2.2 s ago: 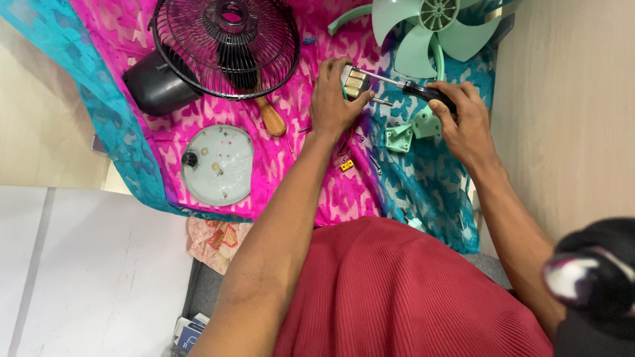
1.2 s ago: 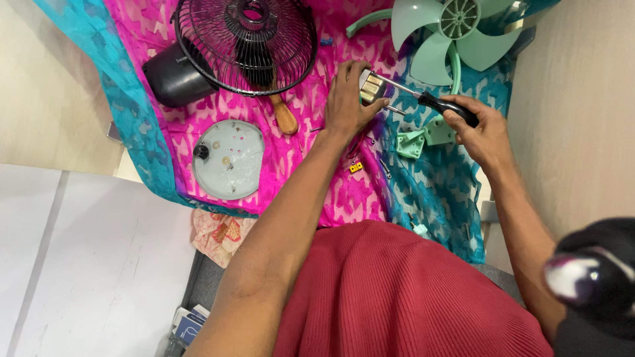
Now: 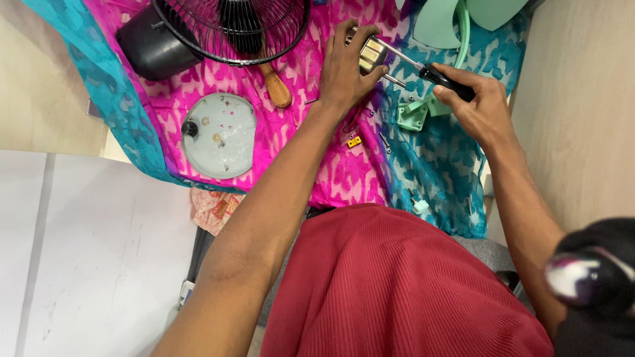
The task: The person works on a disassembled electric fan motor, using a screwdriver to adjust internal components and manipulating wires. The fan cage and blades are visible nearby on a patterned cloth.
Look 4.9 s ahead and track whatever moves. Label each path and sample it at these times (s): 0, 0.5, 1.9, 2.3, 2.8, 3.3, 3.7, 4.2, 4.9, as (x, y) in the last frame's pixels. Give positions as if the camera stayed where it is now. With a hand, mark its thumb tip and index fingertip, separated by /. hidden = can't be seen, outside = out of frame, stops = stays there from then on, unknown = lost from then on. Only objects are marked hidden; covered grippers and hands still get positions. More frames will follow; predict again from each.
black-handled screwdriver: (424, 69) (426, 69) (472, 79) (453, 80) stops
metal fan motor with wires: (370, 56) (369, 55) (368, 55) (368, 54) (356, 73) (363, 73) (368, 52) stops
left hand: (384, 71)/(375, 32) (385, 72)/(377, 32) (371, 86)/(341, 29) (360, 81)/(346, 69) (361, 37)/(350, 54) outside (335, 44)/(327, 46) (353, 127)/(348, 117) (352, 124)/(347, 120)
right hand: (437, 92)/(437, 67) (440, 87)/(436, 71) (459, 122)/(481, 98) (451, 94)/(481, 57) (341, 94)/(358, 48) (363, 88)/(374, 70) (371, 58)/(376, 41) (420, 33)/(416, 33) (424, 77)/(421, 70)

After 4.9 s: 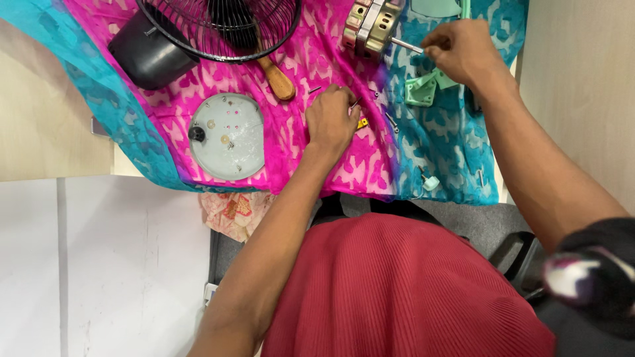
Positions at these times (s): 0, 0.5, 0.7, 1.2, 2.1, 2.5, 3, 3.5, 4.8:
metal fan motor with wires: (371, 27) (370, 29) (372, 23) (380, 26) (380, 26) (391, 33) (390, 34) (393, 30) (393, 28)
thin metal bolt: (354, 103) (342, 55) hidden hidden hidden hidden outside (394, 0) (398, 4)
left hand: (356, 109)/(351, 104) (339, 62)/(336, 60) (347, 3)/outside outside outside outside outside outside (397, 8)/outside
right hand: (430, 48)/(426, 40) (423, 66)/(426, 60) (428, 59)/(431, 49) (431, 21)/(428, 13) (426, 8)/outside (418, 10)/outside (415, 8)/outside (415, 6)/outside (425, 5)/outside

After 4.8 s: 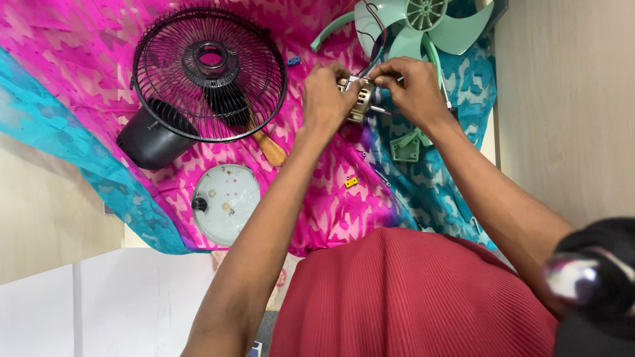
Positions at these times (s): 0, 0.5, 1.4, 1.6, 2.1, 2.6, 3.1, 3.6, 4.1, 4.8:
right hand: (379, 79)/(372, 72) (374, 83)/(368, 77) (374, 80)/(371, 73) (384, 89)/(370, 75) (378, 87)/(368, 72) (400, 73)/(393, 62) (393, 77)/(392, 75) (408, 81)/(402, 79) (368, 67)/(370, 62) (371, 75)/(367, 68)

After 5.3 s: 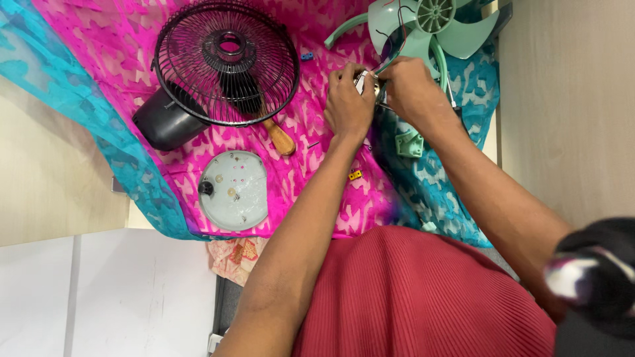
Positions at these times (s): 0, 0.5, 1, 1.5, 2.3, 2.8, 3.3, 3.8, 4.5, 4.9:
left hand: (369, 75)/(360, 69) (370, 75)/(360, 70) (371, 75)/(361, 69) (371, 75)/(360, 70) (372, 74)/(359, 70) (374, 79)/(352, 65) (377, 79)/(343, 51) (377, 110)/(355, 78) (372, 106)/(392, 77) (374, 104)/(395, 74)
right hand: (391, 83)/(380, 75) (387, 88)/(376, 81) (393, 80)/(383, 67) (387, 78)/(379, 72) (385, 76)/(381, 71) (380, 74)/(378, 70) (380, 78)/(364, 64) (380, 78)/(372, 68) (381, 104)/(393, 98) (381, 101)/(390, 97)

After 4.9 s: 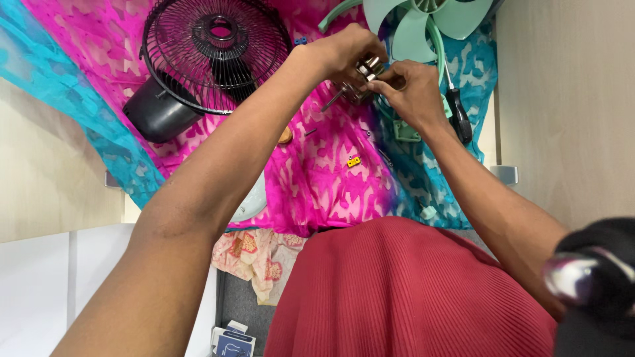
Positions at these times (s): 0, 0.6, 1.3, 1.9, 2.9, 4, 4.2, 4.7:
left hand: (365, 88)/(386, 57) (368, 84)/(383, 61) (371, 79)/(369, 60) (370, 73)/(365, 62) (362, 68)/(365, 62) (370, 69)/(374, 53) (372, 68)/(375, 55) (372, 68)/(371, 61)
right hand: (370, 84)/(380, 80) (376, 80)/(378, 76) (377, 64)/(372, 53) (380, 83)/(377, 62) (371, 73)/(374, 69) (377, 70)/(381, 63) stops

